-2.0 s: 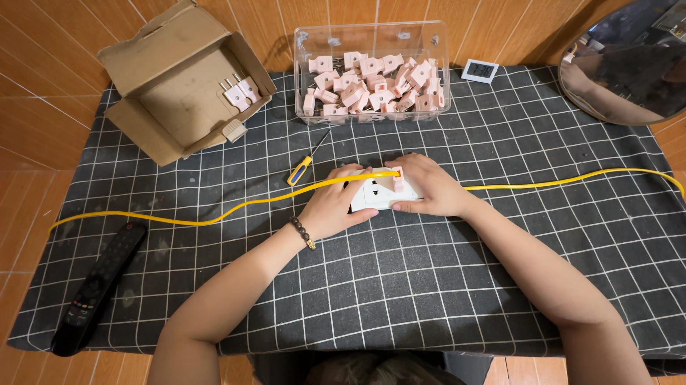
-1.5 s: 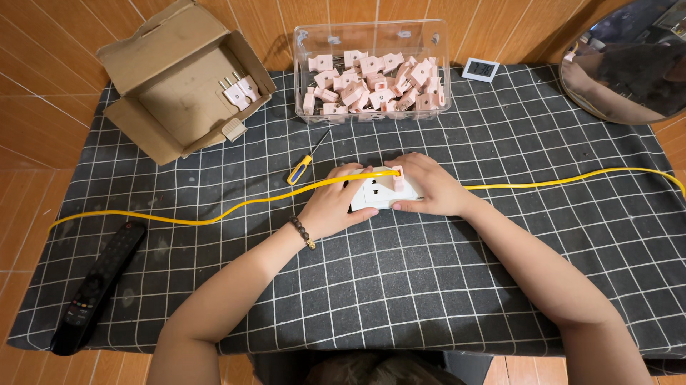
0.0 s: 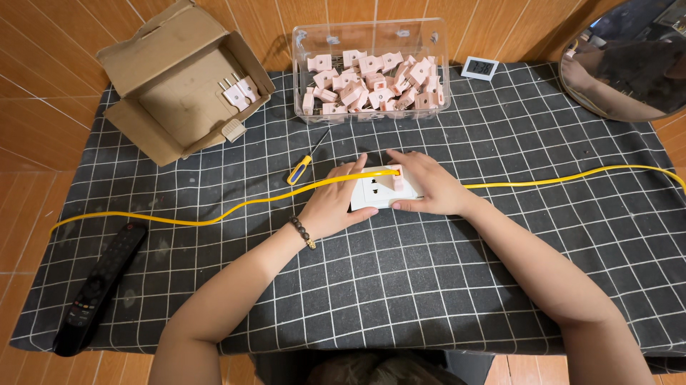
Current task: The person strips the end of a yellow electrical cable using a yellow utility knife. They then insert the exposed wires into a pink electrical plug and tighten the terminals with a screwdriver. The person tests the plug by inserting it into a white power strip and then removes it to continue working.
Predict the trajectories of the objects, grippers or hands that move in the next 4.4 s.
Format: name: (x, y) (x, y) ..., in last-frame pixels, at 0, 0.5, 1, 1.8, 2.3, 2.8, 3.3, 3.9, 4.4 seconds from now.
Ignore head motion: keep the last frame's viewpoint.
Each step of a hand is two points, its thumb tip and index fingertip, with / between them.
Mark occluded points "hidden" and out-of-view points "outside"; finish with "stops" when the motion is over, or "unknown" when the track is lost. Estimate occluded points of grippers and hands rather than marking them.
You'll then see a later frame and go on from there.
white power strip: (384, 188) (385, 189) (390, 196) (507, 125) stops
pink plug shell: (397, 176) (396, 178) (384, 213) (384, 178) (398, 192) (427, 156) (415, 156) (411, 160) (410, 162)
yellow electrical cable: (220, 218) (220, 218) (215, 243) (214, 209) (221, 210) (234, 199) (236, 204) stops
yellow and blue screwdriver: (307, 160) (307, 160) (307, 160) (307, 160) (307, 160) (307, 160) (325, 158) (362, 173) (364, 176)
left hand: (375, 211)/(366, 156) (374, 212)/(370, 167) (382, 225)/(385, 210) (351, 180)/(373, 175) (375, 201)/(386, 187) (349, 179)/(355, 175) (316, 155)/(324, 154) (356, 179)/(363, 169) (359, 184)/(362, 173)
right hand: (392, 208)/(389, 156) (394, 215)/(391, 152) (395, 221)/(388, 159) (484, 139)/(533, 101) (396, 179)/(383, 182) (429, 151)/(417, 147) (428, 152)/(412, 140) (425, 158)/(406, 141) (422, 162)/(404, 144)

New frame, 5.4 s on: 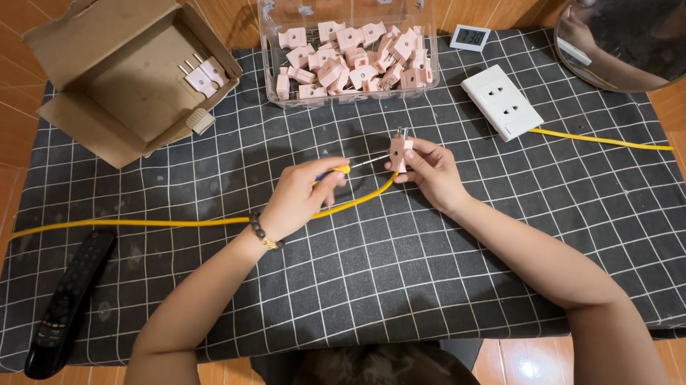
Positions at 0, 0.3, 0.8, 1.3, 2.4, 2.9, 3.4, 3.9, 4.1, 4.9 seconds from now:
left hand: (338, 177)/(349, 162) (342, 177)/(346, 161) (336, 178)/(351, 176) (341, 180)/(356, 176) (331, 166)/(339, 164) (339, 172)/(344, 157) (339, 175)/(340, 154) (338, 170)/(343, 164) stops
right hand: (404, 151)/(394, 138) (412, 146)/(393, 130) (411, 151)/(389, 132) (409, 153)/(389, 134) (400, 160)/(395, 142) (398, 159)/(394, 145) (395, 162)/(392, 149) stops

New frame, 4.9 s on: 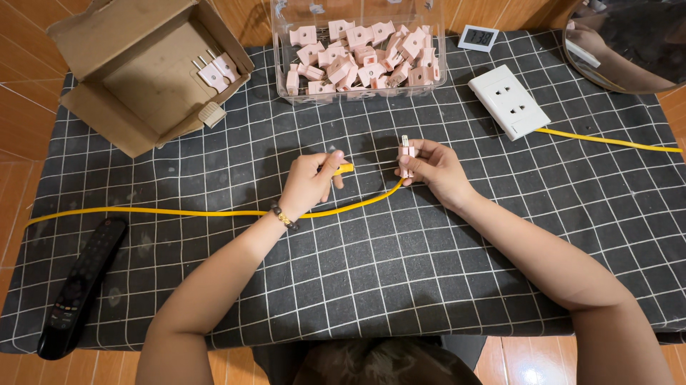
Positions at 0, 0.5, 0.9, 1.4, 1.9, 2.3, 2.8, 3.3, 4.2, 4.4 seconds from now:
pink plug shell: (403, 160) (405, 160) (405, 159) (405, 158) (402, 153) (356, 140) stops
pink plug shell: hidden hidden (416, 158) (416, 156) (416, 156) (421, 158) (442, 133) stops
yellow and blue screwdriver: (349, 168) (351, 166) (351, 165) (350, 164) (350, 166) (345, 161) (363, 188) (367, 203) (369, 193) (356, 165)
left hand: (343, 159)/(349, 162) (349, 170)/(354, 155) (351, 169)/(353, 153) (351, 169)/(351, 152) (349, 166)/(351, 157) (343, 162)/(345, 154) (366, 196)/(365, 181) (361, 201)/(362, 196) (366, 197)/(367, 189) (354, 177)/(354, 170)
right hand: (399, 157)/(398, 147) (399, 157)/(398, 147) (399, 157)/(399, 147) (400, 153)/(401, 147) (411, 137)/(406, 146) (414, 140)/(411, 142) (422, 139)/(430, 117) (428, 140)/(434, 118) (403, 159)/(404, 156) (406, 159)/(407, 156)

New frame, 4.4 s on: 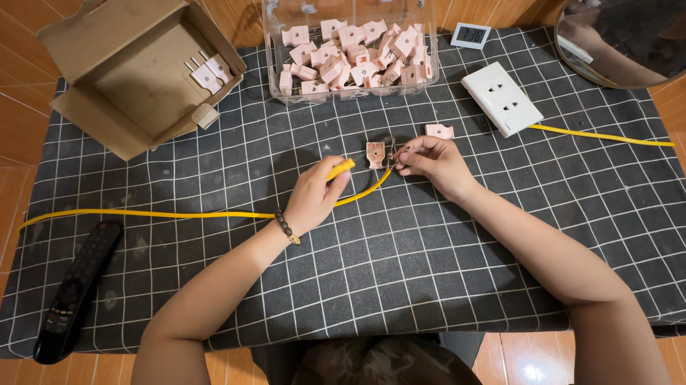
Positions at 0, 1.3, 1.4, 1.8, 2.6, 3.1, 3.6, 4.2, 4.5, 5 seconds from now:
yellow and blue screwdriver: (349, 164) (359, 178) (355, 173) (352, 174) (345, 165) (346, 170) (346, 174) (347, 186) (350, 196) (350, 196)
left hand: (348, 176)/(348, 169) (358, 188)/(356, 174) (355, 183)/(354, 168) (350, 179)/(352, 167) (338, 170)/(348, 163) (341, 173)/(349, 160) (347, 177)/(349, 166) (345, 189)/(345, 181) (349, 195)/(349, 189) (350, 195)/(348, 190)
right hand: (400, 156)/(401, 153) (411, 146)/(407, 143) (410, 148)/(407, 144) (407, 152)/(402, 146) (403, 154)/(399, 148) (401, 155)/(398, 149) (402, 154)/(400, 149) (404, 152)/(401, 147) (402, 153)/(400, 149) (398, 157)/(402, 160)

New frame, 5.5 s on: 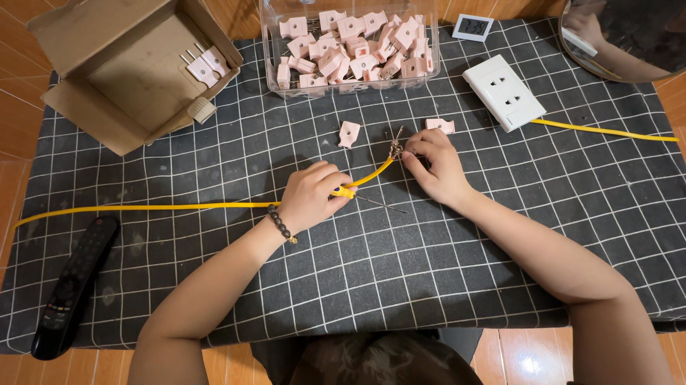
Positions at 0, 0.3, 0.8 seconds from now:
right hand: (405, 151)/(408, 160) (409, 151)/(422, 155) (405, 149)/(395, 146)

